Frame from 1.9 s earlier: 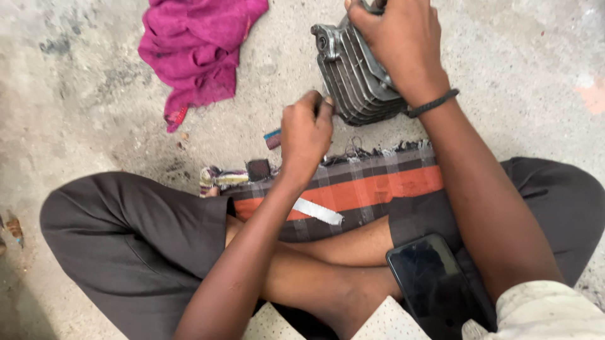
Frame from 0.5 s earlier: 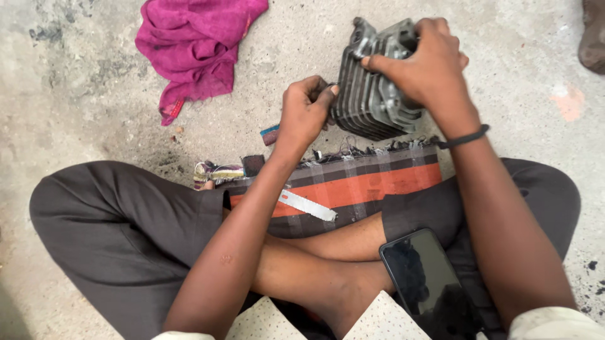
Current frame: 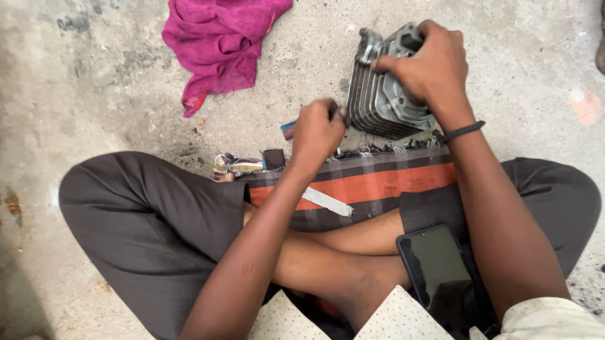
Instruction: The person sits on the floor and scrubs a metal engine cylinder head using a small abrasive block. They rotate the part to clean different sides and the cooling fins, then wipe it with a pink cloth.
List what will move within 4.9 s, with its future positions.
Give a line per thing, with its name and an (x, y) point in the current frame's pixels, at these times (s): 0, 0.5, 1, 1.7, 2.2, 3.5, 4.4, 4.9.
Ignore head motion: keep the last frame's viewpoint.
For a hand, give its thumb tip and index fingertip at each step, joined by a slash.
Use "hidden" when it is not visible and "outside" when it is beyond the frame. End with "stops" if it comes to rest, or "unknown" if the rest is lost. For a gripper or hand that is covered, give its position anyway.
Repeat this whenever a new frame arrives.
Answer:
small dark abrasive piece: (340, 113) (338, 112) (343, 94) (341, 92) (348, 91) (333, 90) stops
left hand: (343, 110)/(337, 118) (338, 105)/(333, 112) (341, 91)/(336, 98) (343, 92)/(338, 101) (348, 87)/(343, 94) (341, 89)/(334, 97) (344, 87)/(336, 94) (339, 87)/(332, 98)
right hand: (375, 66)/(409, 52) (376, 64)/(413, 50) (380, 63)/(414, 51) (382, 62)/(419, 46) (385, 63)/(419, 52) (384, 61)/(420, 47) (377, 63)/(422, 41) (382, 57)/(422, 41)

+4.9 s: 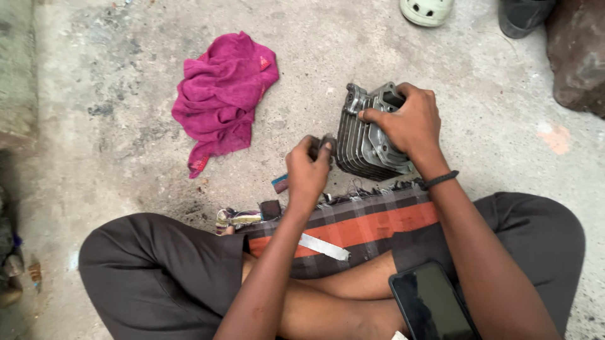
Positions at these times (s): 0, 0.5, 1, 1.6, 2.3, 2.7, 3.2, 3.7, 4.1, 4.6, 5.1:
small dark abrasive piece: (323, 145) (315, 137) (324, 156) (325, 145) (325, 147) (325, 140) (327, 136) (324, 153) (326, 156) (327, 158) (327, 145)
left hand: (328, 144)/(323, 153) (319, 133)/(316, 144) (328, 151)/(319, 160) (329, 144)/(325, 148) (329, 145)/(326, 150) (328, 136)/(324, 141) (326, 136)/(327, 141) (325, 151)/(325, 155) (327, 154)/(326, 158) (329, 158)/(327, 160) (330, 142)/(327, 143)
right hand: (362, 116)/(395, 99) (365, 113)/(390, 103) (361, 111)/(391, 98) (360, 112)/(386, 103) (360, 112)/(389, 99) (355, 116)/(387, 95) (356, 118)/(384, 102) (356, 116)/(384, 98) (364, 103)/(377, 103) (378, 96)/(380, 94) (381, 93)/(386, 96)

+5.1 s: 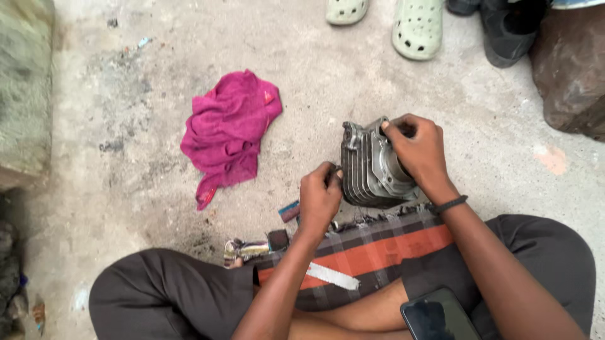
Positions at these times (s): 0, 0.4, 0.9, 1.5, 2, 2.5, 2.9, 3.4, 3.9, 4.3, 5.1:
finned metal engine cylinder: (378, 164) (393, 169) (399, 167) (399, 168) (393, 167) (393, 168) (393, 167) (390, 164) stops
small dark abrasive piece: (335, 175) (347, 171) (361, 159) (360, 180) (355, 176) (355, 180) (357, 179) (356, 168) stops
left hand: (338, 172)/(335, 173) (356, 173)/(355, 176) (367, 160)/(363, 159) (359, 182)/(360, 180) (353, 176)/(351, 181) (355, 178)/(349, 182) (356, 175)/(353, 182) (354, 167)/(353, 171) (360, 166)/(355, 170) (357, 174)/(353, 178) (356, 170)/(352, 174)
right hand: (385, 125)/(390, 128) (394, 112)/(409, 124) (370, 153)/(389, 124) (369, 153)/(393, 115) (365, 150)/(391, 111) (364, 152)/(389, 109) (366, 154)/(390, 108) (367, 153)/(384, 107) stops

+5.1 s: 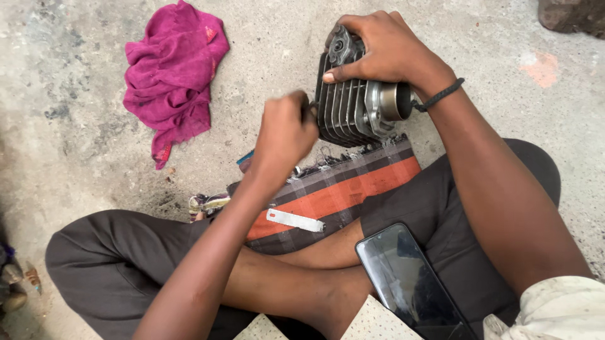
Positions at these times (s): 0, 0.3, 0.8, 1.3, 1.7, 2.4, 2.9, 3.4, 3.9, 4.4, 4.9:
small dark abrasive piece: (309, 110) (318, 67) (313, 78) (311, 74) (310, 94) (294, 69) (307, 94) (309, 77) (306, 59) (305, 53) (305, 53)
left hand: (309, 105)/(307, 111) (317, 64)/(312, 69) (313, 79)/(312, 84) (312, 71)/(308, 79) (313, 94)/(305, 101) (302, 63)/(293, 77) (316, 95)/(306, 98) (314, 76)/(309, 81) (308, 57)/(305, 62) (309, 49)/(303, 57) (309, 50)/(307, 57)
right hand: (332, 85)/(346, 26) (333, 83)/(346, 33) (334, 87)/(341, 33) (334, 85)/(342, 39) (333, 86)/(341, 35) (330, 85)/(340, 38) (318, 72)/(336, 27) (314, 50)/(336, 42) (310, 49)/(334, 39) (312, 49)/(331, 37) (316, 50)/(336, 46)

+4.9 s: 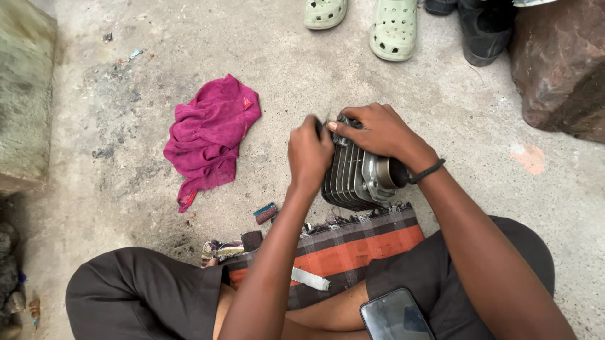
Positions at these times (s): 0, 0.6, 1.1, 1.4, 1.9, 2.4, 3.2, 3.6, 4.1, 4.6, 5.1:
small dark abrasive piece: (320, 128) (321, 131) (321, 137) (318, 152) (321, 133) (320, 129) (313, 170) (317, 160) (272, 174) (307, 147) (309, 152)
left hand: (324, 127)/(321, 131) (325, 129)/(322, 134) (325, 135)/(321, 140) (324, 149)/(321, 154) (324, 129)/(319, 136) (323, 126)/(318, 131) (319, 165)/(313, 172) (319, 154)/(314, 160) (281, 172)/(283, 171) (306, 152)/(301, 133) (308, 157)/(312, 147)

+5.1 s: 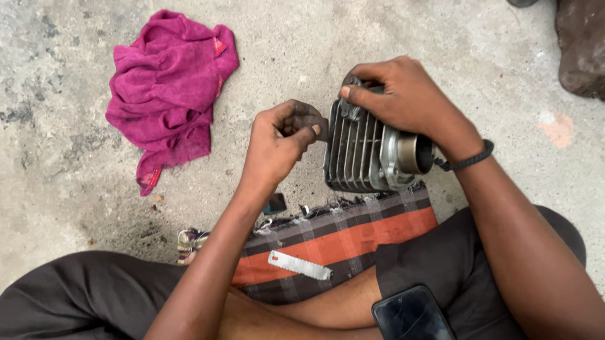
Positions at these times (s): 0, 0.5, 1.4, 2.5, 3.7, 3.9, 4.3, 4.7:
small dark abrasive piece: (315, 127) (317, 126) (316, 121) (311, 124) (316, 144) (316, 143) (313, 147) (311, 147)
left hand: (314, 133)/(319, 120) (314, 136)/(317, 128) (313, 124)/(318, 114) (300, 127)/(307, 120) (323, 138)/(316, 138) (324, 139)/(321, 139) (310, 149)/(313, 142) (306, 148)/(307, 146)
right hand: (346, 93)/(353, 86) (339, 97)/(346, 86) (336, 100)/(345, 86) stops

